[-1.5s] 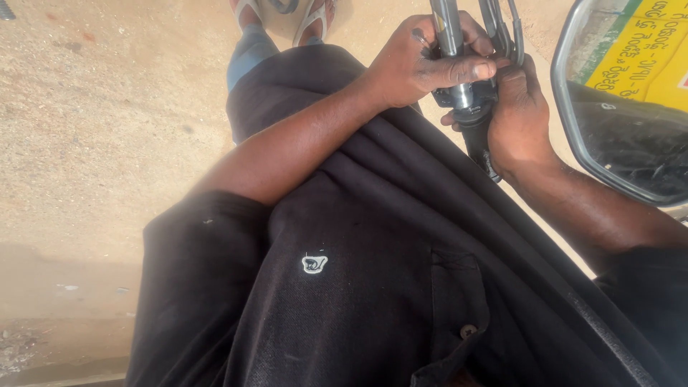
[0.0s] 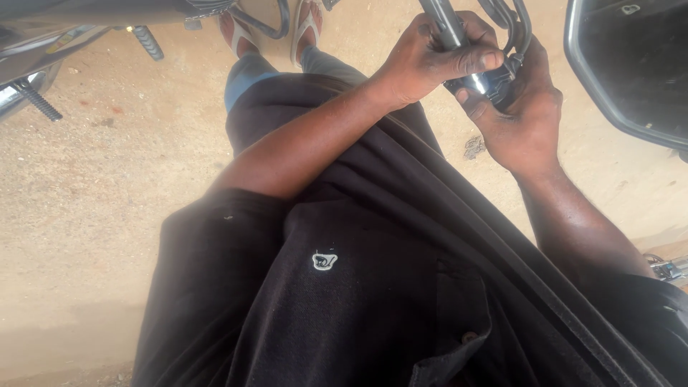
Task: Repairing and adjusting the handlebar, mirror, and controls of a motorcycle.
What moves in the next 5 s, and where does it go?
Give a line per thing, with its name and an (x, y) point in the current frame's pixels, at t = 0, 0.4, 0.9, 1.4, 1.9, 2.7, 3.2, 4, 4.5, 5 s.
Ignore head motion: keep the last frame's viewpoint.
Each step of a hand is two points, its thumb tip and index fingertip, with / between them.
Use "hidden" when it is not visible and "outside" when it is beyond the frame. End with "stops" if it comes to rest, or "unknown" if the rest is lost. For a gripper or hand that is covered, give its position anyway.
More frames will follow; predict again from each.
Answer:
black throttle grip with switch housing: (495, 90) (499, 95) (493, 101) (477, 106) (499, 116) (493, 122) (478, 109) (499, 103) (482, 118) (505, 109)
left hand: (492, 66)/(489, 57) (483, 88)/(488, 55) (492, 78)/(482, 62) (490, 82)/(479, 63) (492, 72)/(487, 55) (503, 82)/outside (489, 117)/outside (528, 39)/outside (553, 61)/outside unknown
right hand: (462, 92)/(514, 40) (464, 104)/(516, 36) (474, 129)/(487, 112) (454, 116)/(462, 103) (547, 44)/(445, 33) (499, 51)/(464, 45) (487, 49)/(434, 20) (507, 16)/outside (491, 45)/(469, 27) (535, 0)/(479, 9)

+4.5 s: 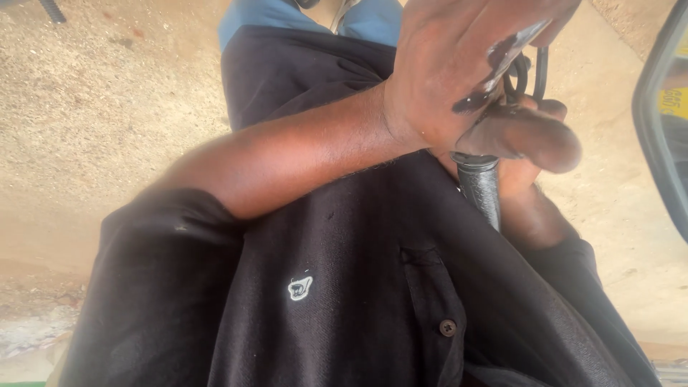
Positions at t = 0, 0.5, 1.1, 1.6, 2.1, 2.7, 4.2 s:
black throttle grip with switch housing: (479, 183) (499, 190) (490, 219) (500, 215) (508, 213) (494, 207) (431, 138)
right hand: (512, 108)/(497, 78) (573, 79)/(503, 65) (605, 208)/(495, 143) (547, 214)/(508, 142) (561, 150)/(519, 118) (558, 134)/(522, 116) (320, 241)/(357, 233)

